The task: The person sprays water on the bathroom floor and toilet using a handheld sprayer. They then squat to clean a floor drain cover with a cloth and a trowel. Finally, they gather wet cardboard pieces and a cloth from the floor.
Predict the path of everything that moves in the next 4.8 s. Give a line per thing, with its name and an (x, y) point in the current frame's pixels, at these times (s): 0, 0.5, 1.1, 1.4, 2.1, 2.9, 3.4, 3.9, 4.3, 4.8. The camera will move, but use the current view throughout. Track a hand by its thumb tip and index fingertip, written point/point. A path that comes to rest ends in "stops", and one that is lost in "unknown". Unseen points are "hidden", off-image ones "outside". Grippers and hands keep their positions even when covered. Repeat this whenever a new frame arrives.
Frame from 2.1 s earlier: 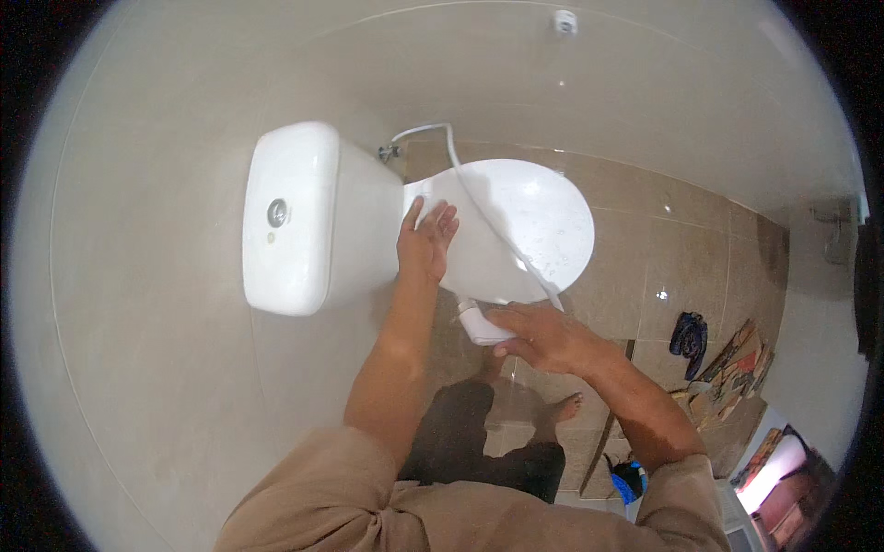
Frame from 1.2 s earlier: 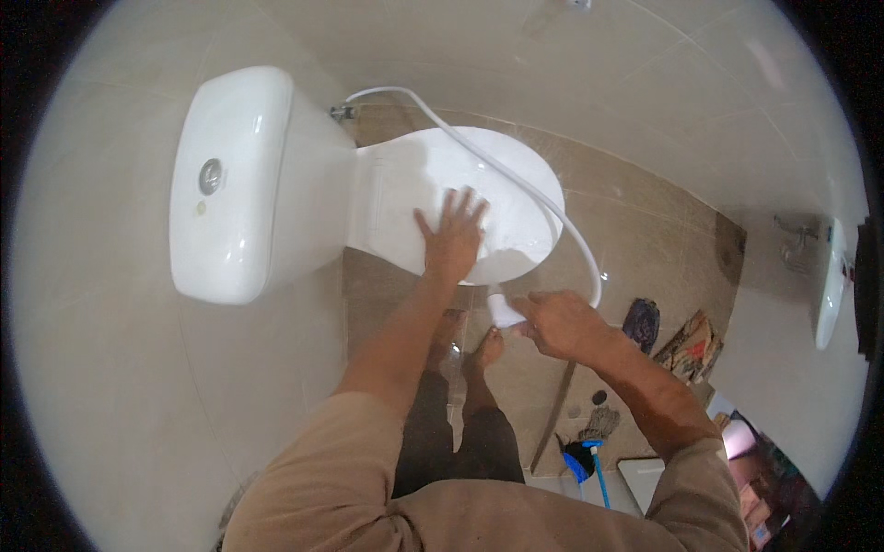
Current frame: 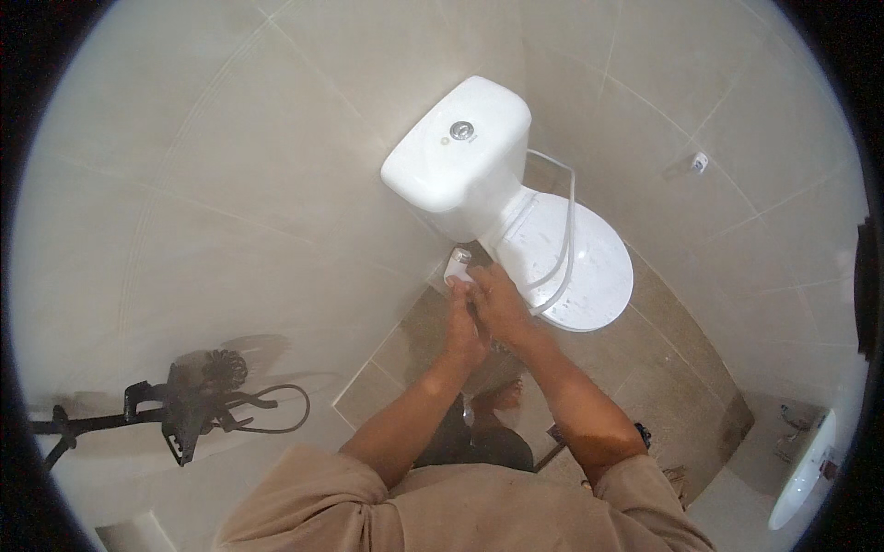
white handheld bidet sprayer: (460, 269) (543, 359) (483, 358) (458, 339) (506, 374) (580, 354) (564, 363) (570, 367) (597, 359) (613, 355)
left hand: (451, 282)/(484, 272) (531, 363)/(549, 338) (471, 360)/(483, 347) (448, 344)/(458, 330) (502, 371)/(508, 361) (572, 357)/(578, 342) (554, 361)/(563, 352) (559, 365)/(573, 361) (584, 358)/(596, 351) (599, 350)/(616, 347)
right hand: (470, 287)/(471, 272) (577, 284)/(561, 281) (516, 331)/(510, 327) (483, 330)/(481, 330) (509, 477)/(509, 475) (466, 508)/(465, 505) (476, 505)/(474, 503) (494, 503)/(494, 502) (515, 493)/(520, 491) (573, 481)/(578, 479)

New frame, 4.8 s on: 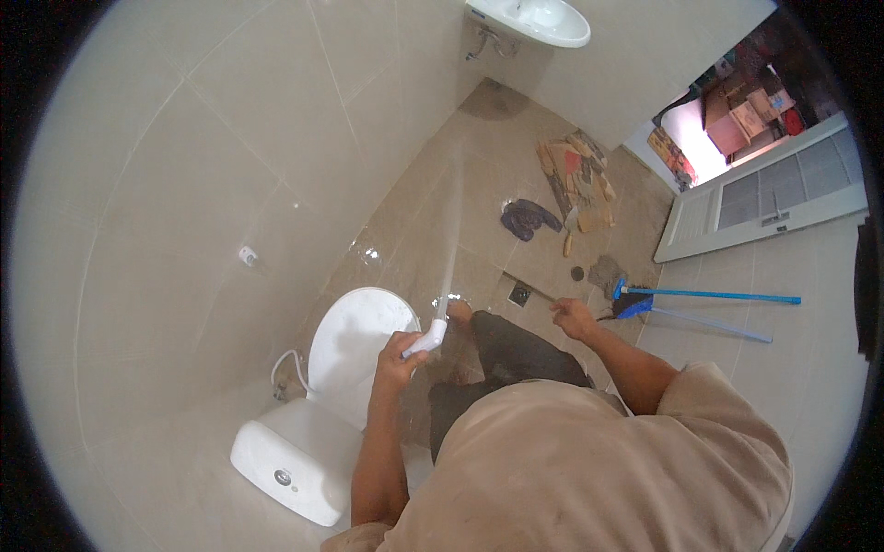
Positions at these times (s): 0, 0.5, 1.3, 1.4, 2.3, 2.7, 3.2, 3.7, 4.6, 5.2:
white handheld bidet sprayer: (428, 339) (422, 319) (386, 244) (363, 236) (320, 343) (342, 332) (327, 375) (315, 378) (334, 348) (309, 339)
left hand: (426, 356)/(421, 337) (423, 334)/(415, 316) (386, 257)/(377, 249) (363, 253)/(356, 244) (248, 367)/(252, 362) (300, 402)/(297, 391) (589, 323)/(583, 321) (576, 214)/(569, 211) (565, 167)/(549, 165) (565, 184)/(565, 185)
right hand: (556, 319)/(555, 310) (531, 269)/(528, 265) (427, 249)/(417, 234) (381, 249)/(374, 226) (344, 333)/(313, 342) (352, 314)/(330, 334) (333, 350)/(314, 370) (316, 362)/(307, 377) (332, 355)/(341, 347) (318, 337)/(320, 337)

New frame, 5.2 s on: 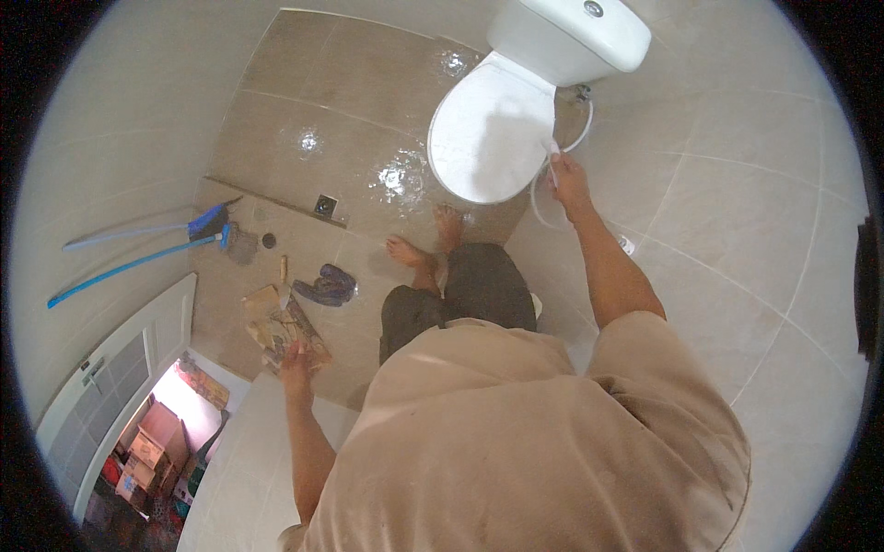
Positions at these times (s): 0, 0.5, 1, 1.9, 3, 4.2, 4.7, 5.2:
white handheld bidet sprayer: (552, 155) (507, 151) (428, 197) (485, 5) outside outside outside outside
left hand: (301, 349)/(301, 346) (299, 336)/(304, 333) (318, 353)/(324, 352) (316, 354)/(320, 352) (316, 340)/(321, 339) stops
right hand: (543, 157)/(540, 156) (512, 150)/(508, 152) (430, 194)/(431, 196) (492, 4)/(485, 14) outside outside outside outside

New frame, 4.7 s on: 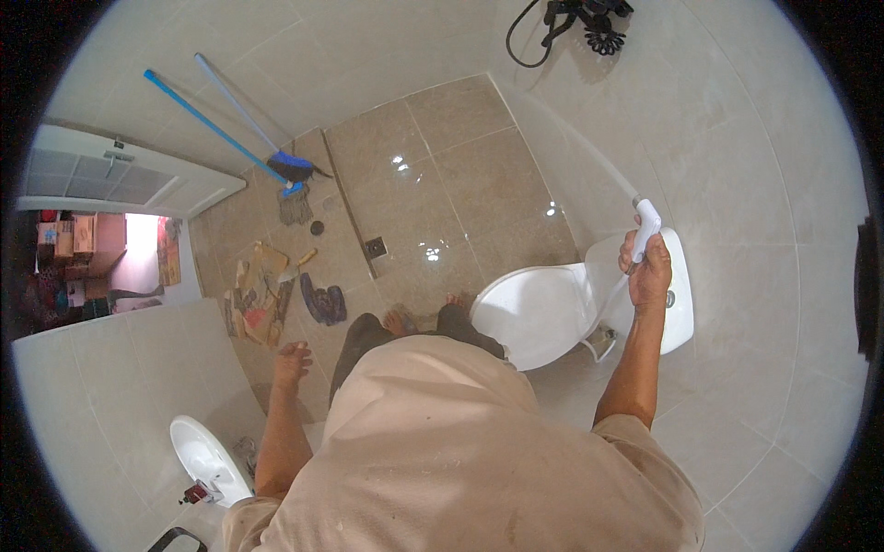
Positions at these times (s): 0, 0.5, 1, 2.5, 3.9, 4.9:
white handheld bidet sprayer: (646, 226) (640, 224) (653, 227) (634, 216) (630, 200) (629, 203)
left hand: (304, 344)/(306, 345) (303, 347)/(304, 348) (304, 352)/(306, 353) (305, 359)/(308, 360) (307, 358)/(308, 361) (303, 365)/(305, 365)
right hand: (659, 234)/(637, 218) (653, 230)/(627, 218) (670, 238)/(639, 219) (652, 217)/(622, 209) (639, 198)/(622, 197) (636, 201)/(621, 202)

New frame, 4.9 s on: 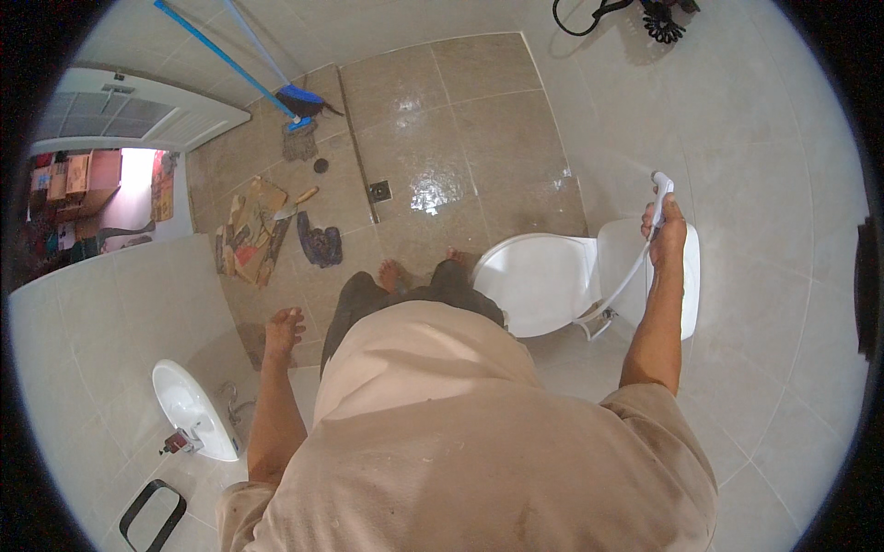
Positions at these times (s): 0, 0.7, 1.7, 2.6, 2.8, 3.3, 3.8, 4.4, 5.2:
white handheld bidet sprayer: (662, 193) (653, 193) (655, 190) (647, 186) (641, 184) (629, 184) (618, 183) (664, 191) (640, 184)
right hand: (670, 193)/(653, 190) (668, 194)/(643, 187) (671, 193)/(643, 181) (663, 188)/(633, 180) (657, 184)/(630, 180) (643, 180)/(618, 180) (631, 178)/(609, 182) (679, 196)/(653, 181) (656, 184)/(628, 177)

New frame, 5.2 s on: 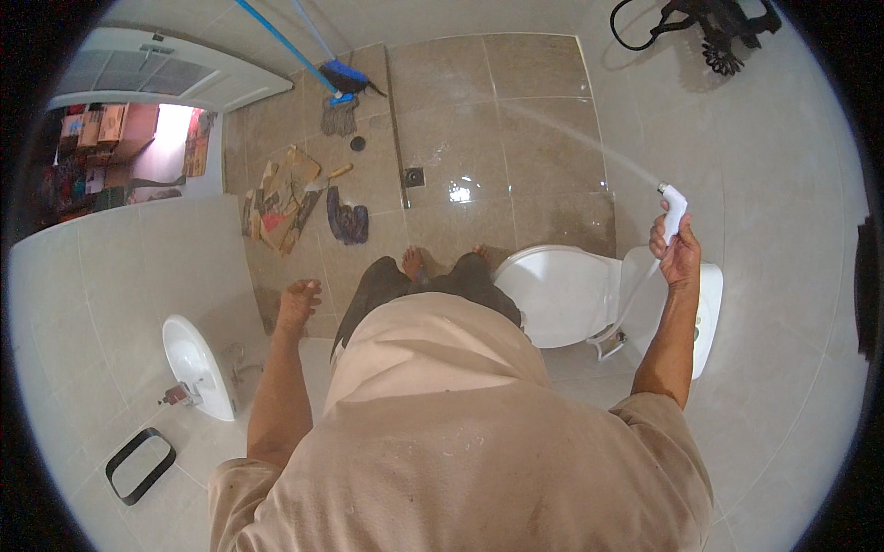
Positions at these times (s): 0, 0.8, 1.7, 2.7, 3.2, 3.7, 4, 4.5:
white handheld bidet sprayer: (674, 211) (665, 218) (644, 235) (602, 222) (596, 222) (602, 216) (603, 214) (590, 218)
right hand: (691, 214)/(664, 202) (682, 218)/(658, 211) (655, 229)/(638, 233) (614, 215)/(599, 227) (612, 218)/(590, 225) (616, 216)/(594, 215) (618, 216)/(595, 213) (602, 218)/(583, 221)

